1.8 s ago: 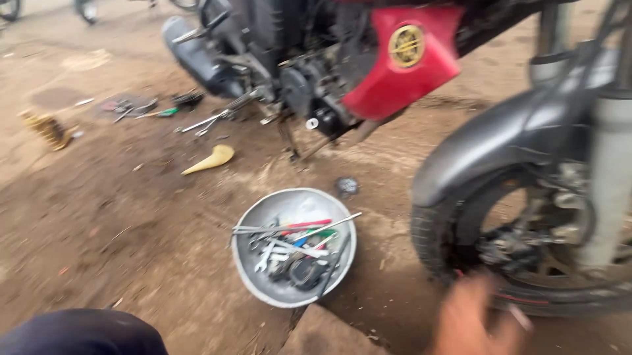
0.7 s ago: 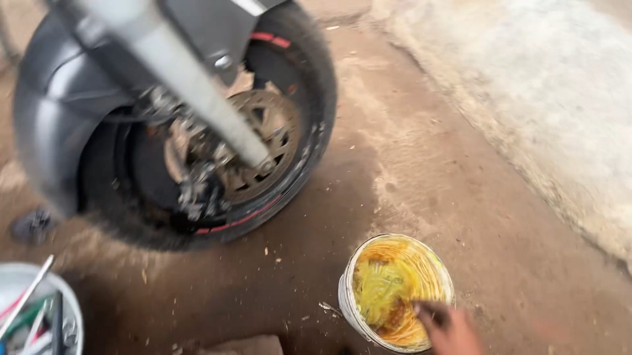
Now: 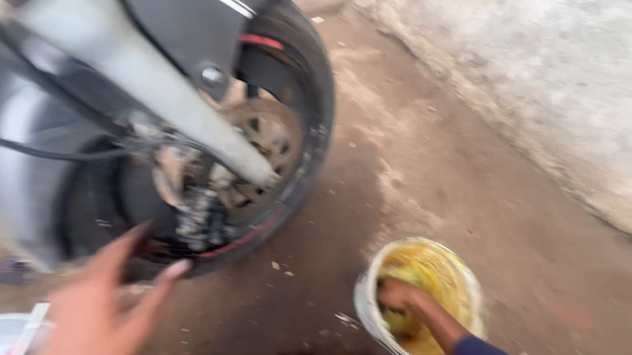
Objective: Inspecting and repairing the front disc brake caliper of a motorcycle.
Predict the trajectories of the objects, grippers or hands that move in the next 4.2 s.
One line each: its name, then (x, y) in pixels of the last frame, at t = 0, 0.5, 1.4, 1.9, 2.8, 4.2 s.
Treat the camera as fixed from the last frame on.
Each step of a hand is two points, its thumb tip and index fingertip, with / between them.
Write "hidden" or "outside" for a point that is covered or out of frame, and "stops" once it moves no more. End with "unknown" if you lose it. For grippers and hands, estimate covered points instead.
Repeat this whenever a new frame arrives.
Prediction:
grey metal brake caliper: (202, 220) (231, 220) (191, 241) (159, 240) (170, 248) (175, 254)
dark greasy rag: hidden hidden hidden outside (298, 325) (148, 228)
left hand: (179, 282)/(146, 237) (250, 241)/(178, 200) (182, 274)/(181, 209) (151, 263)/(162, 217) (166, 272)/(176, 227) (157, 285)/(181, 233)
right hand: (382, 300)/(379, 301) (429, 289)/(425, 277) (210, 214)/(225, 153) (263, 224)/(278, 170) (326, 293)/(363, 235) (217, 232)/(225, 167)

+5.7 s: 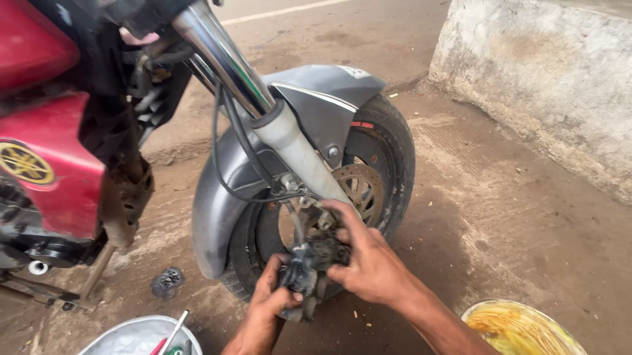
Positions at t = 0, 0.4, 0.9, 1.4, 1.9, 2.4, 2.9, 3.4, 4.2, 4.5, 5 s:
dark greasy rag: (330, 251) (394, 255) (356, 267) hidden hidden hidden hidden hidden hidden hidden hidden
right hand: (328, 272)/(320, 201) (388, 261)/(390, 200) (371, 282)/(363, 224) (397, 337)/(390, 290) (327, 321)/(332, 261) (343, 282)/(344, 248) (345, 283)/(338, 262) (350, 286)/(336, 254) (357, 291)/(337, 257) (356, 294)/(335, 255) (377, 270)/(336, 255)

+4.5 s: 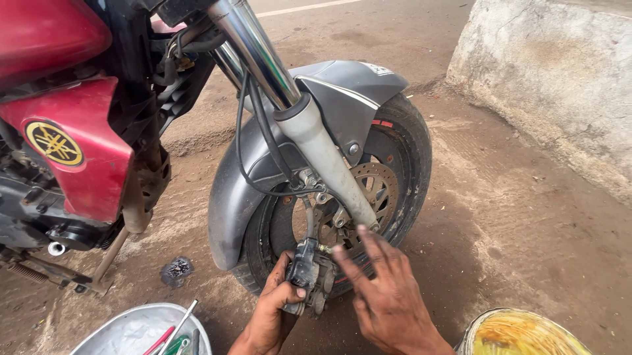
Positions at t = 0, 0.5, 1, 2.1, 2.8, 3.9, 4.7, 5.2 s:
left hand: (298, 292)/(308, 259) (298, 284)/(312, 263) (300, 277)/(313, 265) (292, 264)/(303, 267) (296, 271)/(306, 270) (292, 278)/(308, 267) stops
right hand: (360, 287)/(342, 247) (383, 265)/(343, 246) (376, 281)/(360, 244) (372, 271)/(325, 261) (371, 278)/(327, 249) (379, 282)/(350, 252) (370, 284)/(337, 244) (361, 283)/(331, 248)

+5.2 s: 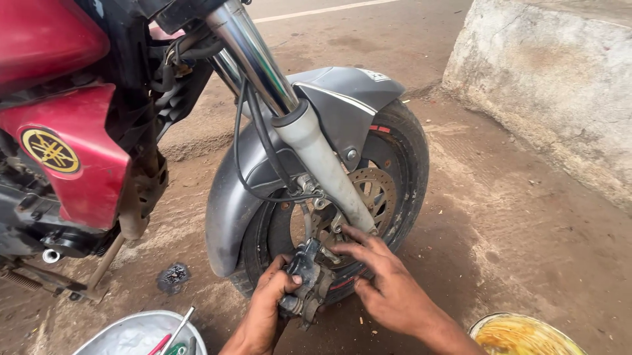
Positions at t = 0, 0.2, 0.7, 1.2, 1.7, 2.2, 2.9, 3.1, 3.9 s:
grey metal brake caliper: (306, 282) (307, 283) (308, 282) (305, 281) (306, 282) (309, 277) (303, 275) (299, 274) (268, 279)
left hand: (295, 277)/(308, 268) (295, 277)/(309, 266) (294, 280)/(306, 269) (293, 278)/(306, 265) (293, 280)/(309, 265) (291, 274)/(307, 260) (271, 269)/(324, 256) (266, 268)/(316, 253) (245, 269)/(267, 258)
right hand: (362, 281)/(332, 247) (358, 276)/(329, 244) (370, 284)/(343, 264) (364, 286)/(336, 249) (361, 291)/(335, 246) (369, 302)/(348, 250) (368, 346)/(358, 295) (379, 346)/(357, 301) outside/(456, 330)

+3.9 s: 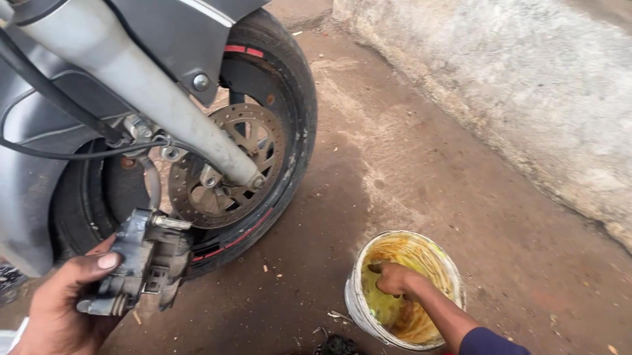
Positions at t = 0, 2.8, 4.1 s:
grey metal brake caliper: (146, 262) (155, 245) (197, 247)
left hand: (105, 258)/(143, 237) (94, 253)/(165, 193) (146, 233)/(204, 217)
right hand: (388, 283)/(369, 262) (407, 348)/(388, 314) (358, 316)/(343, 305)

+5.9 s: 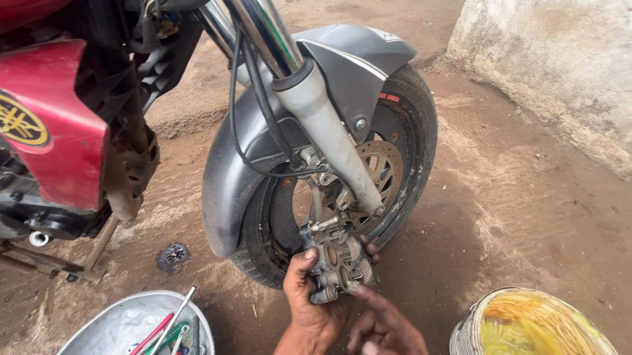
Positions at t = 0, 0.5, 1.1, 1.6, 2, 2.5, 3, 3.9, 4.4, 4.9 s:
left hand: (310, 250)/(358, 236) (310, 251)/(356, 238) (309, 254)/(355, 240) (312, 256)/(355, 242) (311, 257)/(355, 243) (310, 255)/(355, 244) (309, 257)/(353, 244) stops
right hand: (367, 342)/(358, 293) (349, 347)/(349, 302) (354, 332)/(343, 305) (351, 339)/(347, 303) (355, 331)/(351, 291) (357, 343)/(346, 305) (352, 343)/(345, 303) (348, 342)/(345, 298) (351, 336)/(341, 303) (349, 338)/(339, 302)

